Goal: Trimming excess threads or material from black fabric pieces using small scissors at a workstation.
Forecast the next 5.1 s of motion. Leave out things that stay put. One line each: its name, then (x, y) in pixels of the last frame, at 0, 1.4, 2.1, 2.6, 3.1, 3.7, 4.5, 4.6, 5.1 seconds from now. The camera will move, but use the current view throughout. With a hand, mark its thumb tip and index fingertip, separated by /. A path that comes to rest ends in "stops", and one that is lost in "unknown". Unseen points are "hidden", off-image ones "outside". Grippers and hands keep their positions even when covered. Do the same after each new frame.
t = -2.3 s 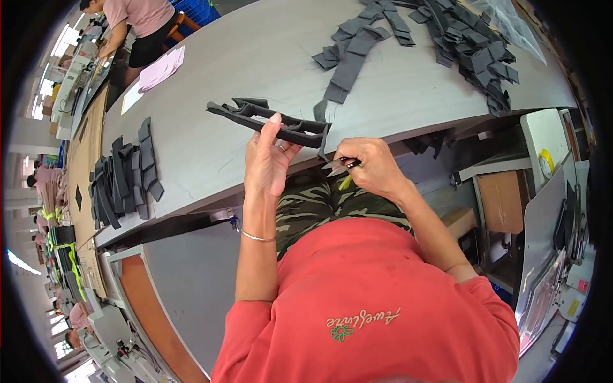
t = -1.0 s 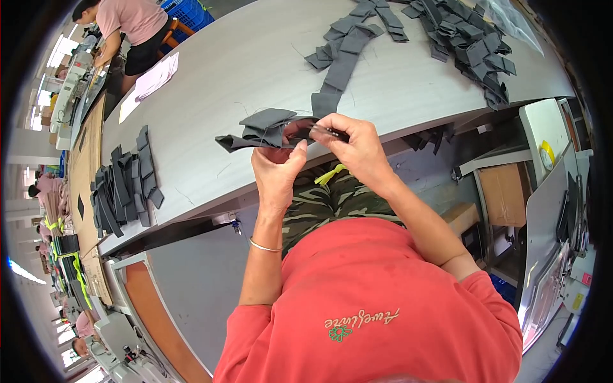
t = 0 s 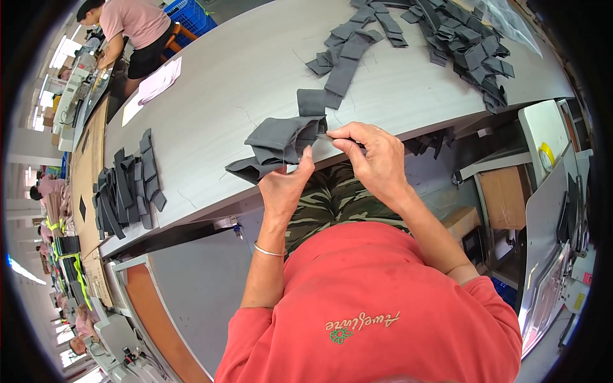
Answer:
black fabric strip with sewn loops: (280, 140) (271, 137) (265, 141) (271, 135) (278, 130) (291, 104) (314, 119) (313, 120) (315, 124)
small black thread snips with neon yellow cord: (345, 141) (325, 154) (322, 141) (303, 138) (303, 133) (355, 109) (330, 71) (332, 74) (345, 74)
left hand: (309, 146)/(295, 136) (289, 151)/(291, 142) (296, 154)/(282, 128) (300, 153)/(287, 129) (306, 147)/(293, 131) (290, 104)/(292, 98) (314, 118)/(306, 86) (313, 121)/(310, 86) (313, 132)/(321, 92)
right hand: (339, 142)/(336, 134) (318, 160)/(316, 146) (320, 146)/(315, 135) (307, 138)/(306, 132) (310, 135)/(307, 130) (351, 111)/(341, 106) (336, 71)/(327, 60) (337, 72)/(329, 63) (350, 74)/(342, 69)

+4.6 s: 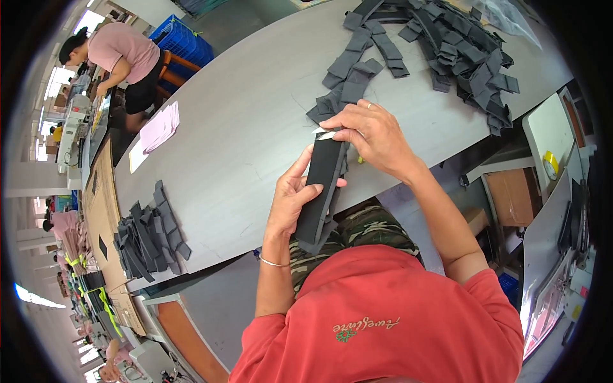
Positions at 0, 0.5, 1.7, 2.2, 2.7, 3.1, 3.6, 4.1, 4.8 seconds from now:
small black thread snips with neon yellow cord: (334, 134) (349, 138) (352, 168) (334, 165) (336, 165) (357, 148) (355, 129) (341, 160) (342, 158)
left hand: (321, 186)/(314, 143) (322, 199)/(325, 151) (319, 167)/(314, 138) (322, 173)/(315, 139) (324, 176)/(320, 142) (311, 174)/(314, 163) (330, 178)/(322, 146) (314, 171)/(305, 140) (314, 171)/(306, 141)
right hand: (340, 132)/(331, 122) (353, 137)/(345, 132) (343, 178)/(340, 161) (336, 165)/(335, 158) (336, 167)/(335, 159) (344, 157)/(340, 142) (340, 134)/(339, 128) (339, 162)/(339, 156) (341, 159)/(340, 151)

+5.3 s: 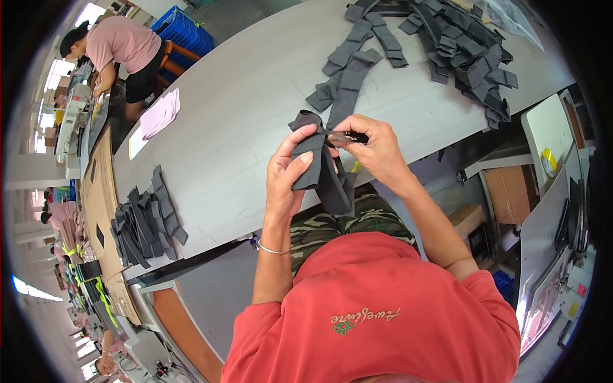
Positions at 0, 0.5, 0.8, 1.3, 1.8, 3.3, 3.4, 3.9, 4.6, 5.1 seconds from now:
small black thread snips with neon yellow cord: (348, 137) (372, 135) (375, 126) (344, 137) (339, 139) (342, 144) (342, 144) (352, 134) (349, 144) (348, 140)
left hand: (306, 154)/(312, 127) (315, 155)/(303, 137) (322, 158)/(300, 128) (318, 145)/(314, 133) (311, 145)/(315, 143) (319, 147)/(325, 154) (319, 147)/(326, 153) (316, 145)/(323, 151) (308, 145)/(315, 155) (304, 146)/(308, 158)
right hand: (335, 140)/(337, 136) (352, 135)/(359, 138) (354, 129)/(355, 116) (327, 141)/(329, 138) (322, 141)/(324, 137) (351, 142)/(340, 135) (351, 139)/(342, 136) (359, 135)/(350, 125) (358, 143)/(348, 135) (356, 140)/(349, 133)

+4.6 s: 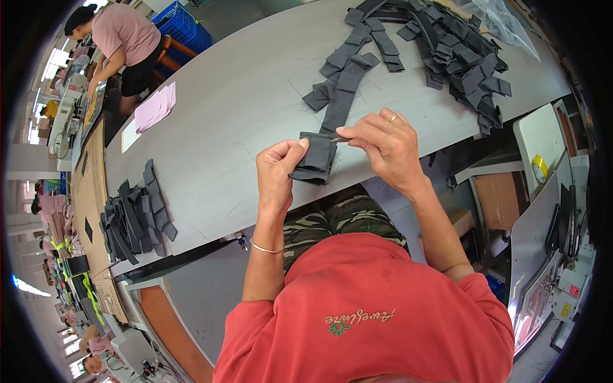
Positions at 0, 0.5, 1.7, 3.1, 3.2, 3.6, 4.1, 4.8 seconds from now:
black fabric strip with sewn loops: (314, 158) (309, 161) (303, 136) (303, 172) (303, 172) (305, 171) (304, 174) (312, 172)
small black thread snips with neon yellow cord: (345, 140) (344, 137) (333, 158) (353, 178) (354, 184) (345, 186) (334, 194) (331, 189)
left hand: (303, 140)/(310, 150) (300, 141)/(303, 153) (308, 166)/(305, 156) (303, 182)/(291, 163) (305, 182)/(293, 163) (304, 180)/(296, 163) (307, 181)/(299, 165) (310, 191)/(304, 173)
right hand: (353, 140)/(344, 131) (352, 137)/(345, 129) (318, 165)/(316, 153) (345, 185)/(340, 170) (347, 190)/(344, 177) (346, 189)/(343, 183) (336, 198)/(335, 190) (318, 197)/(319, 185)

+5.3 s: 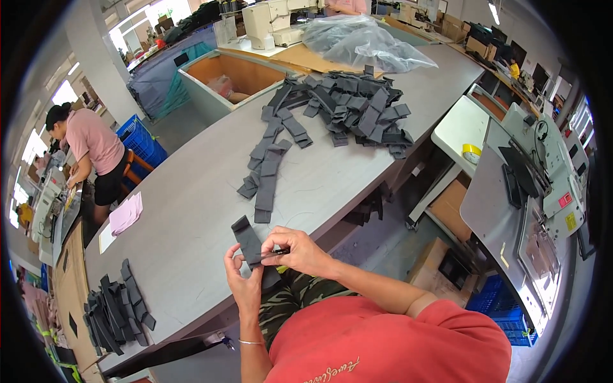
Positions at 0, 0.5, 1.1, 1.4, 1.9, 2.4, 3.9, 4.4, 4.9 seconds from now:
black fabric strip with sewn loops: (252, 247) (243, 257) (245, 248) (245, 244) (249, 246) (253, 246) (244, 243) (247, 246) (255, 247)
small black thread snips with neon yellow cord: (275, 253) (272, 268) (282, 259) (284, 261) (283, 236) (281, 242) (309, 232) (302, 247) (297, 238)
left hand: (264, 263)/(241, 246) (249, 263)/(243, 261) (251, 256)/(248, 245) (242, 266)/(247, 253) (261, 258)/(257, 249) (268, 260)/(266, 253) (246, 269)/(251, 251) (245, 267)/(251, 250) (263, 264)/(262, 250)
right hand: (264, 264)/(267, 256) (265, 279)/(265, 270) (274, 267)/(270, 260) (277, 268)/(271, 261) (278, 243)/(273, 235) (279, 247)/(274, 240) (304, 239)/(305, 238) (290, 255)/(288, 252) (285, 246)/(287, 245)

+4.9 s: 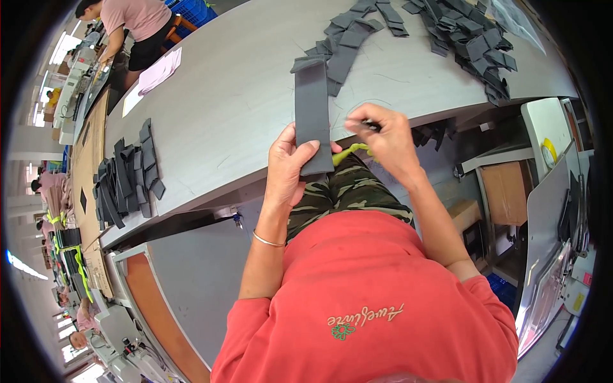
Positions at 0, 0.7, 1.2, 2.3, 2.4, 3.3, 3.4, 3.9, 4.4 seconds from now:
black fabric strip with sewn loops: (312, 117) (323, 110) (316, 123) (315, 113) (315, 112) (313, 113) (313, 113) (321, 114) (322, 114)
small black thread snips with neon yellow cord: (366, 124) (331, 137) (341, 144) (366, 103) (376, 119) (354, 134) stops
left hand: (316, 141)/(319, 123) (328, 149)/(328, 130) (315, 129)/(317, 117) (323, 120)/(322, 113) (324, 120)/(322, 113) (319, 118)/(319, 113) (320, 119)/(320, 113) (334, 126)/(327, 116) (335, 128)/(327, 116)
right hand: (348, 128)/(351, 127) (335, 134)/(328, 130) (340, 144)/(325, 138) (360, 107)/(360, 93) (364, 123)/(364, 114) (351, 137)/(353, 130) (353, 138)/(354, 130) (361, 136)/(359, 129) (358, 133)/(359, 132)

